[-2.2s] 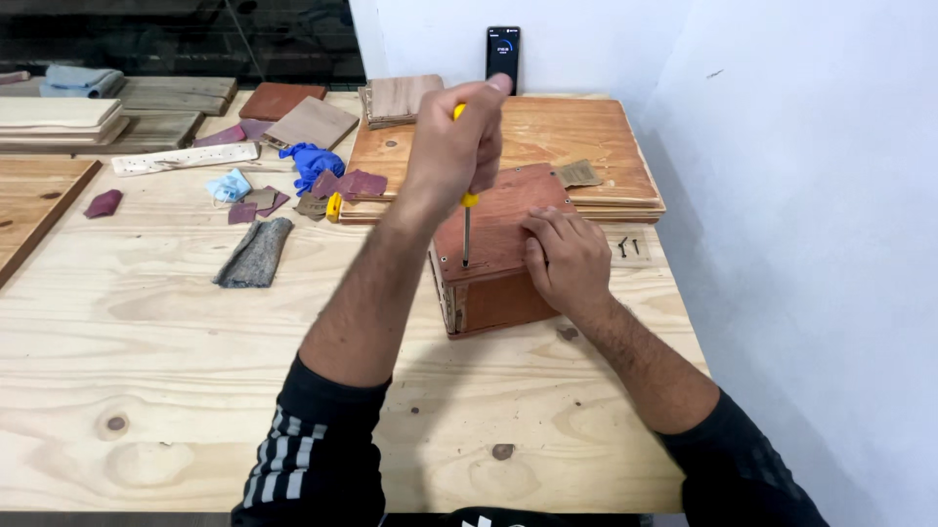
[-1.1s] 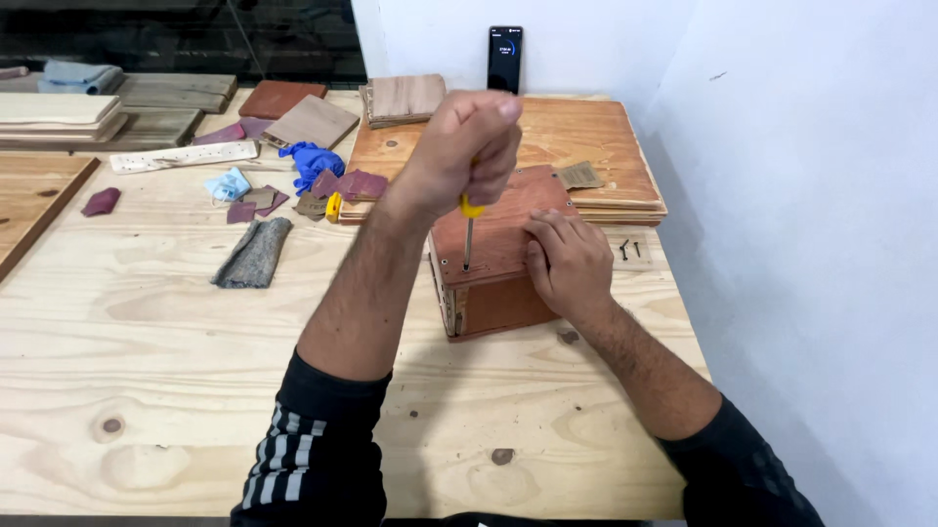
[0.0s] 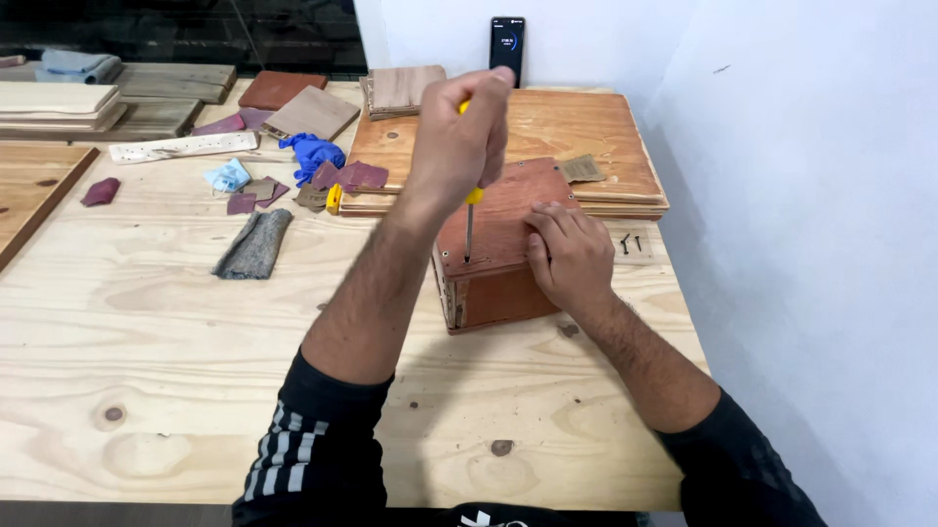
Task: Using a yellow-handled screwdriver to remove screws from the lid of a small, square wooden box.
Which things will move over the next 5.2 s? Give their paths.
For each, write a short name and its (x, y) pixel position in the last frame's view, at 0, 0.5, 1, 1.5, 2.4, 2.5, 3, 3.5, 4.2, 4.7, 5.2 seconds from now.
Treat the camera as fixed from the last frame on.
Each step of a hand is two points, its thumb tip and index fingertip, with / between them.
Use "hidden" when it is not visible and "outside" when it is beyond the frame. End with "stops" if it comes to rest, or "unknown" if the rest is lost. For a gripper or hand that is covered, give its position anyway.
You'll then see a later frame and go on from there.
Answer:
yellow-handled screwdriver: (472, 195) (467, 191) (462, 188) (475, 203) (467, 198) (468, 205) (440, 194) (387, 278) (507, 305) (495, 298) (609, 267)
small dark screw: (626, 247) (626, 247) (626, 247) (626, 247) (626, 247) (626, 247) hidden hidden (564, 260) (528, 233) (492, 230)
left hand: (499, 77)/(483, 137) (484, 97)/(499, 136) (485, 89)/(477, 133) (518, 94)/(478, 136) (506, 95)/(471, 133) (508, 110)/(472, 140) (450, 85)/(436, 134) (417, 201)/(413, 216) (562, 272)/(564, 265) (519, 241)/(525, 228) (491, 240)/(499, 224)
right hand: (534, 236)/(526, 223) (534, 236)/(526, 222) (534, 239)/(525, 223) (533, 236)/(525, 222) (534, 236)/(526, 221) (533, 237)/(526, 223) (568, 212)/(557, 201) (627, 249)/(627, 243) (576, 262)/(562, 253) (494, 316)/(505, 252) (607, 252)/(619, 177)

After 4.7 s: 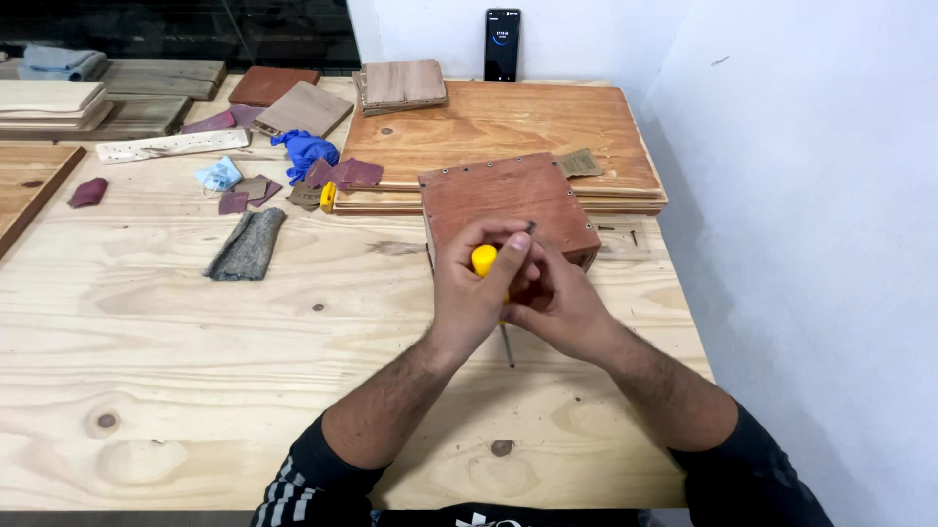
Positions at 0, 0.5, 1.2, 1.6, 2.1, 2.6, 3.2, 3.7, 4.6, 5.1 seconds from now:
yellow-handled screwdriver: (495, 293) (612, 261) (618, 258) (617, 257) (617, 257) (614, 259) (559, 185) (524, 159) (511, 174) (505, 173)
small dark screw: (529, 227) (492, 223) (490, 246) (490, 245) (488, 243) (489, 245) (493, 248) (488, 244) (489, 246) hidden
left hand: (520, 235)/(525, 222) (490, 234)/(499, 217) (489, 250)/(496, 236) (489, 251)/(496, 236) (485, 251)/(495, 237) (489, 255)/(498, 230) (491, 253)/(493, 247) (489, 252)/(493, 249) (484, 252)/(494, 250) (495, 227)/(508, 165)
right hand: (495, 312)/(505, 245) (610, 245)/(622, 168) (622, 243)/(634, 164) (620, 242)/(633, 163) (622, 242)/(635, 165) (618, 243)/(630, 169) (591, 164)/(621, 105) (533, 123)/(555, 62) (479, 136)/(498, 87) (472, 121)/(513, 86)

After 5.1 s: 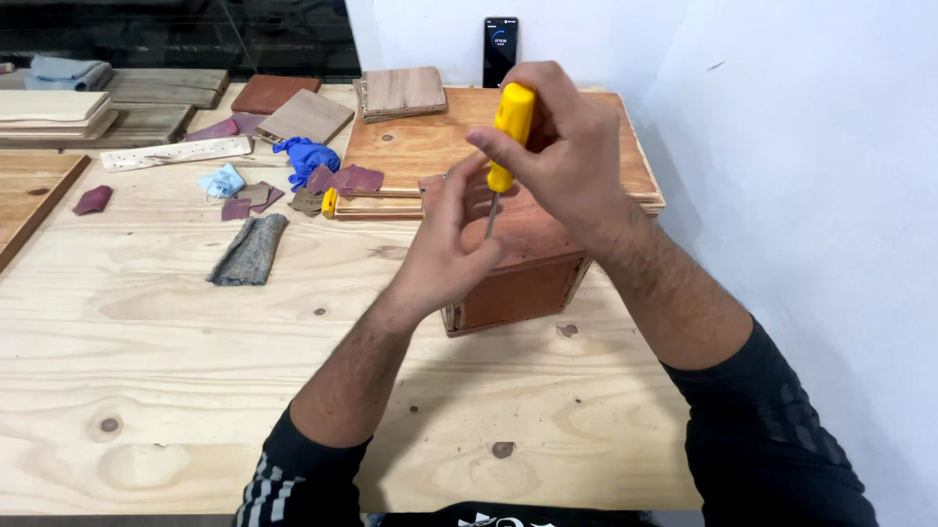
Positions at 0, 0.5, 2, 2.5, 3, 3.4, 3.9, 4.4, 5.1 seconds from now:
yellow-handled screwdriver: (501, 176) (498, 176) (493, 171) (491, 172) (499, 178) (491, 143) (498, 151) (476, 171) (478, 173)
left hand: (493, 229)/(505, 168) (529, 169)/(519, 146) (542, 166)/(508, 151) (543, 171)/(506, 159) (541, 179)/(516, 150) (538, 187)/(508, 160) (528, 179)/(517, 161) (505, 174)/(500, 162) (527, 189)/(517, 177)
right hand: (468, 125)/(508, 90) (466, 123)/(490, 88) (494, 122)/(475, 92) (476, 129)/(481, 99) (464, 132)/(513, 119) (445, 133)/(510, 124) (442, 155)/(507, 129) (449, 145)/(485, 121) (459, 120)/(491, 138)

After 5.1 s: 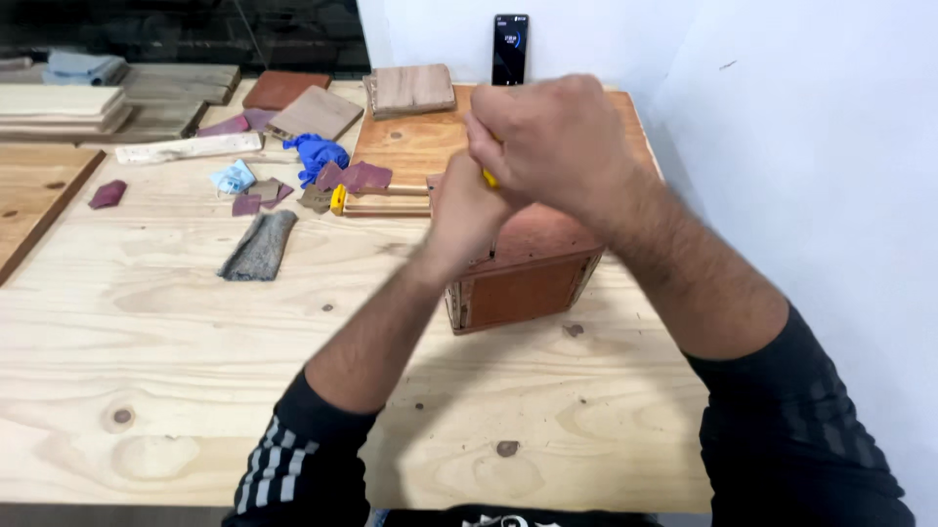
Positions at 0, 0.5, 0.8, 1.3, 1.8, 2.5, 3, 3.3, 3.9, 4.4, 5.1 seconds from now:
yellow-handled screwdriver: (491, 179) (506, 175) (497, 173) (498, 179) (507, 176) (525, 184) (477, 197) (504, 183) (493, 191) (510, 195) (504, 198)
left hand: (539, 196)/(529, 184) (556, 192)/(531, 177) (525, 202)/(512, 189) (526, 198)/(516, 175) (529, 182)/(514, 194) (494, 263)/(489, 230) (503, 286)/(488, 242) stops
right hand: (473, 126)/(505, 145) (492, 126)/(519, 132) (470, 139)/(516, 137) (470, 132)/(515, 140) (484, 141)/(525, 138) (523, 116)/(503, 132) (467, 90)/(458, 140) (511, 91)/(507, 132) (486, 88)/(477, 129) (511, 100)/(510, 145) (531, 98)/(507, 140)

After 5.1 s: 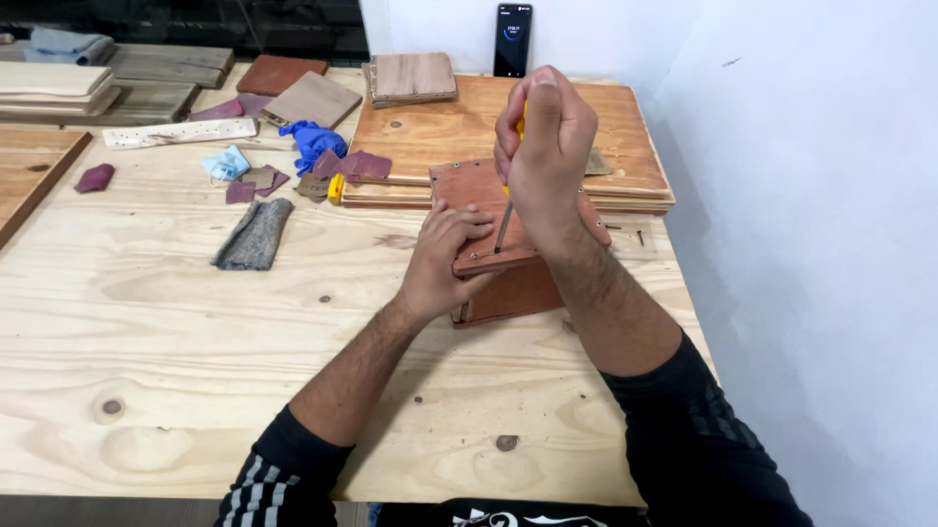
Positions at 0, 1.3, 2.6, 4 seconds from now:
yellow-handled screwdriver: (511, 187) (686, 283) (612, 242) (625, 160)
small dark screw: (614, 227) (608, 225) (570, 246) (573, 239)
right hand: (543, 83)/(516, 126) (614, 231)/(609, 223) (574, 250)/(570, 240) (662, 61)/(651, 74)

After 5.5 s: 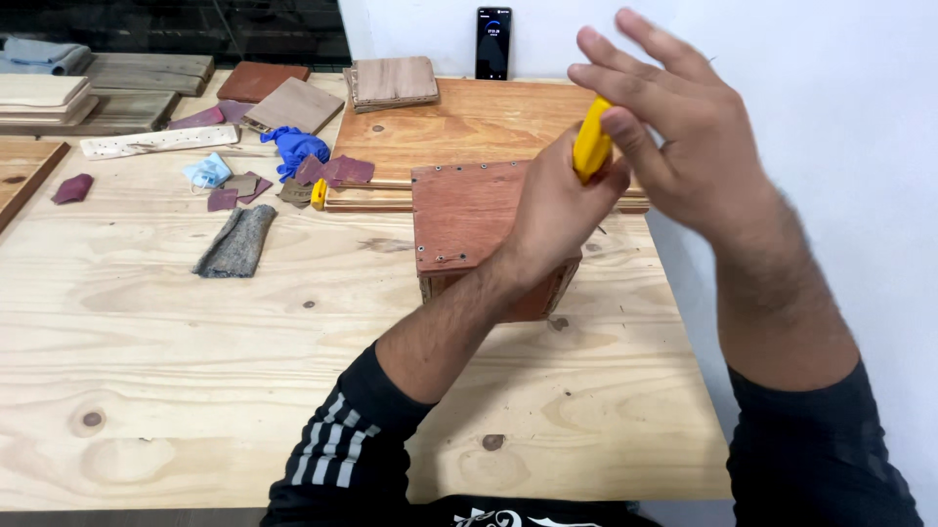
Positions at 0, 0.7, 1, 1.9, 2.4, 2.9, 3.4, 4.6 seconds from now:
yellow-handled screwdriver: (585, 173) (588, 177) (599, 174) (581, 184) (580, 184) (566, 174) (578, 166) (572, 167)
left hand: (634, 177)/(598, 146) (618, 195)/(606, 165) (445, 195)/(455, 189) (424, 286)/(430, 204) stops
right hand: (596, 114)/(592, 73) (608, 87)/(573, 124) (636, 97)/(620, 121) (607, 85)/(582, 122) (611, 81)/(611, 128) (575, 66)/(574, 115) (597, 61)/(585, 96) (601, 52)/(594, 110)

